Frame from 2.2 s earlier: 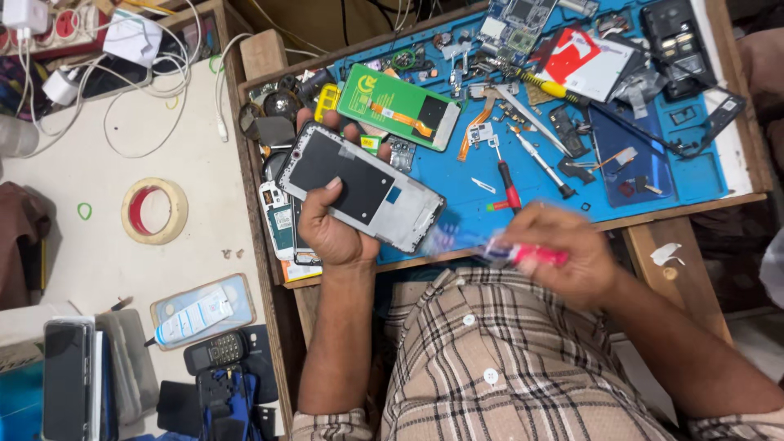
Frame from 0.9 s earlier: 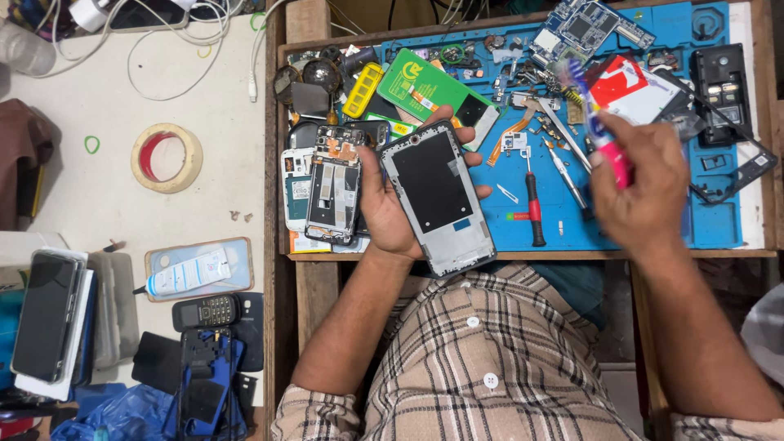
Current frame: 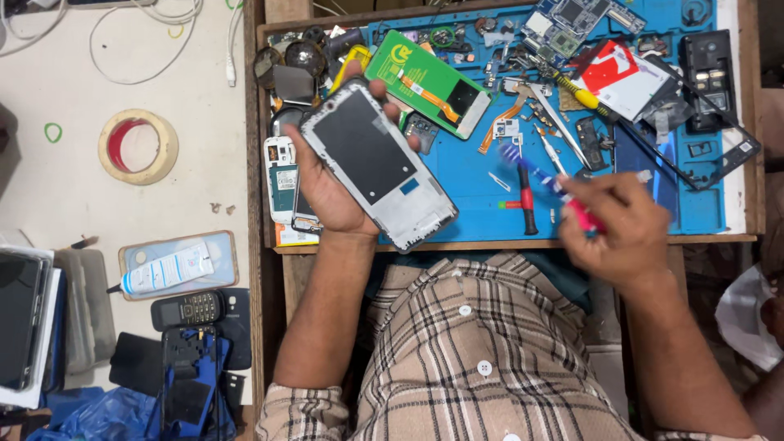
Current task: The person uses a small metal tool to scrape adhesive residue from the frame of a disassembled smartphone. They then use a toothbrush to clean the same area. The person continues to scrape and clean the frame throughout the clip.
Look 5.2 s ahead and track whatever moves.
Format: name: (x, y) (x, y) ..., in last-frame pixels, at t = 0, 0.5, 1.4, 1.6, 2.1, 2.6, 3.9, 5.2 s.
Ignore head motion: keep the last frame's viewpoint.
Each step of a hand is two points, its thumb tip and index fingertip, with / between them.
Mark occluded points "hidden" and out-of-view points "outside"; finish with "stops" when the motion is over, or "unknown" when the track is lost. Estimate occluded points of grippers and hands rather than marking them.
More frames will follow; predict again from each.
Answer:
silver and black smartphone frame: (379, 165) (396, 174) (426, 222) (461, 266) (435, 250) (421, 222) (468, 225) (412, 215)
pink and blue toothbrush: (557, 191) (601, 157) (617, 122) stops
left hand: (282, 127)/(354, 74) (280, 134)/(378, 84) (377, 165)/(435, 137) (427, 191)/(485, 180) (398, 192)/(450, 171) (393, 173)/(440, 145) (443, 177)/(494, 178) (391, 169)/(407, 161)
right hand: (561, 212)/(559, 188) (600, 178)/(610, 151) (510, 191)/(514, 185) (513, 191)/(519, 179) (512, 192)/(512, 171) (533, 188)/(533, 178) (509, 150)/(512, 138) (482, 176)/(482, 172)

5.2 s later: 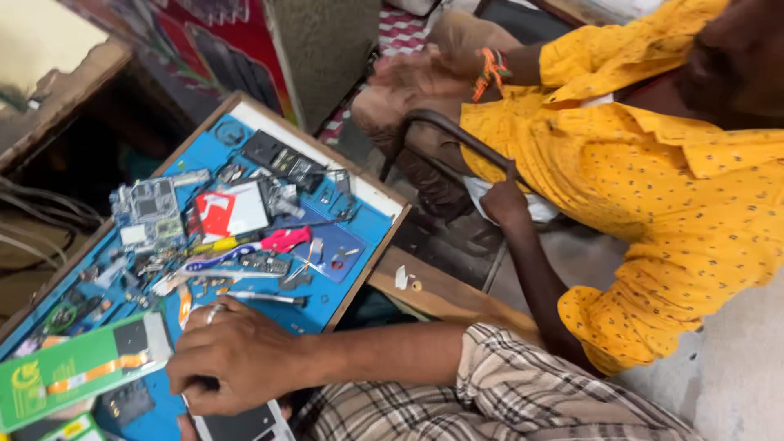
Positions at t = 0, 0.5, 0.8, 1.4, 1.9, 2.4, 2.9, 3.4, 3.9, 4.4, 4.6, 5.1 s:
silver and black smartphone frame: (245, 429) (253, 439) (268, 421) (267, 418) (270, 415) (269, 415) (249, 411) (241, 426) (244, 419) (245, 414) (248, 413) (256, 419)
small metal scraper blade: hidden hidden hidden hidden (203, 378) (205, 404) (218, 410) (231, 416) hidden hidden hidden (196, 396)
left hand: (181, 426)/(192, 399) (194, 424)/(234, 381) (208, 411)/(256, 373) (211, 408)/(258, 371) (218, 404)/(261, 373) (216, 402)/(263, 365) (198, 405)/(230, 352) (181, 415)/(224, 361) (183, 415)/(221, 355) (188, 411)/(229, 355) (199, 405)/(240, 360) (200, 409)/(242, 373)
right hand: (199, 406)/(194, 405) (199, 389)/(190, 389) (199, 383)/(198, 378) (206, 386)/(202, 384) (204, 378)/(202, 374) (206, 399)/(203, 401) outside (231, 423)/(226, 419) outside outside outside (201, 398)/(200, 391)

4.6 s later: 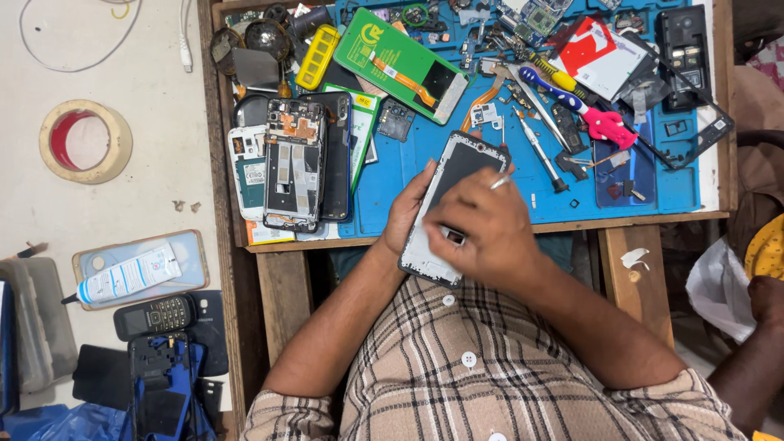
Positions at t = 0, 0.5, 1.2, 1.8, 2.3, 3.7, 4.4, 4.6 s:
silver and black smartphone frame: (448, 202) (452, 212) (448, 222) (453, 213) (431, 192) (476, 188) stops
small metal scraper blade: hidden (454, 153) (473, 147) (491, 141) (473, 206) (414, 218) (429, 204) (433, 200)
left hand: (430, 160)/(480, 161) (429, 163)/(477, 171) (425, 174)/(472, 176) (413, 170)/(449, 132) (422, 173)/(393, 106) (421, 184)/(469, 188) (423, 187)/(470, 185) (422, 188)/(470, 193)
right hand: (431, 227)/(433, 221) (463, 158)/(471, 153) (461, 178)/(467, 173) (507, 151)/(512, 143) (486, 211)/(486, 202) (429, 223)/(427, 213) (427, 218)/(429, 210) (439, 206)/(443, 199)

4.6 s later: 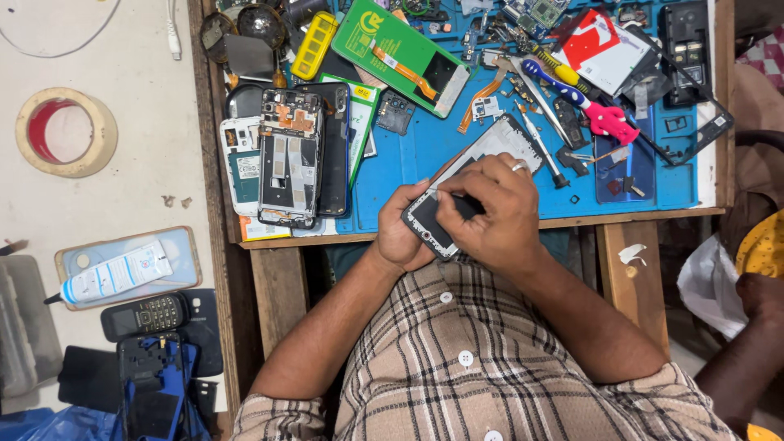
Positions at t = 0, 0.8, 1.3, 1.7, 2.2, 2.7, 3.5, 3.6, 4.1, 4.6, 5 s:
silver and black smartphone frame: (475, 179) (476, 175) (464, 185) (466, 185) (466, 188) (472, 205) (466, 207) stops
small metal scraper blade: (434, 192) hidden hidden (509, 135) (516, 132) (497, 152) (471, 174) (470, 175) (475, 172) (475, 171) (471, 180)
left hand: (420, 179)/(469, 184) (420, 180)/(465, 179) (421, 180)/(470, 170) (417, 176)/(481, 166) (421, 178)/(489, 163) (443, 180)/(485, 157) (441, 182)/(476, 157) stops
right hand: (439, 199)/(444, 191) (420, 225)/(422, 217) (469, 173)/(475, 165) (517, 147)/(522, 139) (526, 140)/(530, 132) (507, 161)/(512, 151) (477, 179)/(485, 171) (476, 182)/(484, 174) (481, 179)/(488, 171) (482, 178)/(489, 171) (478, 184)/(487, 180)

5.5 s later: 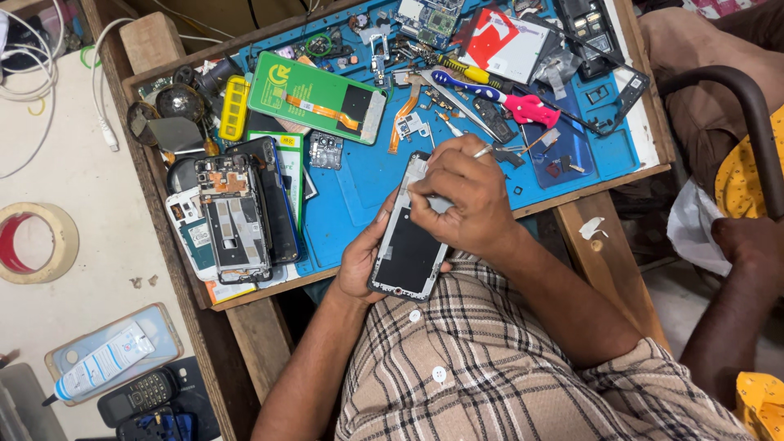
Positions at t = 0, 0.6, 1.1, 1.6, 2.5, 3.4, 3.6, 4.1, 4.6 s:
small metal scraper blade: (407, 190) (403, 193) (399, 207) (401, 198) (408, 181) (407, 171) (413, 161) stops
right hand: (411, 199)/(418, 194) (410, 201)/(418, 198) (409, 208)/(416, 205) (411, 204)/(417, 198) (416, 186)/(422, 180) (415, 179)/(421, 176) (419, 170)/(428, 167) (425, 163)/(431, 163) (421, 169)/(429, 167)

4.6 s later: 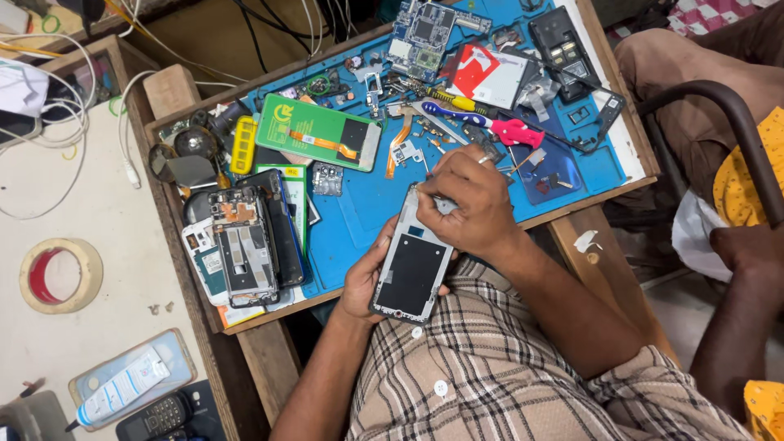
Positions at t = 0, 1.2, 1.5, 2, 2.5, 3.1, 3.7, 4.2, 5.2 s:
small metal scraper blade: (414, 186) (423, 202) (404, 213) (408, 203) (406, 212) (406, 206) (407, 210) (406, 211) (410, 205)
right hand: (422, 193)/(428, 191) (431, 209)/(433, 200) (412, 218)/(413, 210) (415, 211)/(416, 203) stops

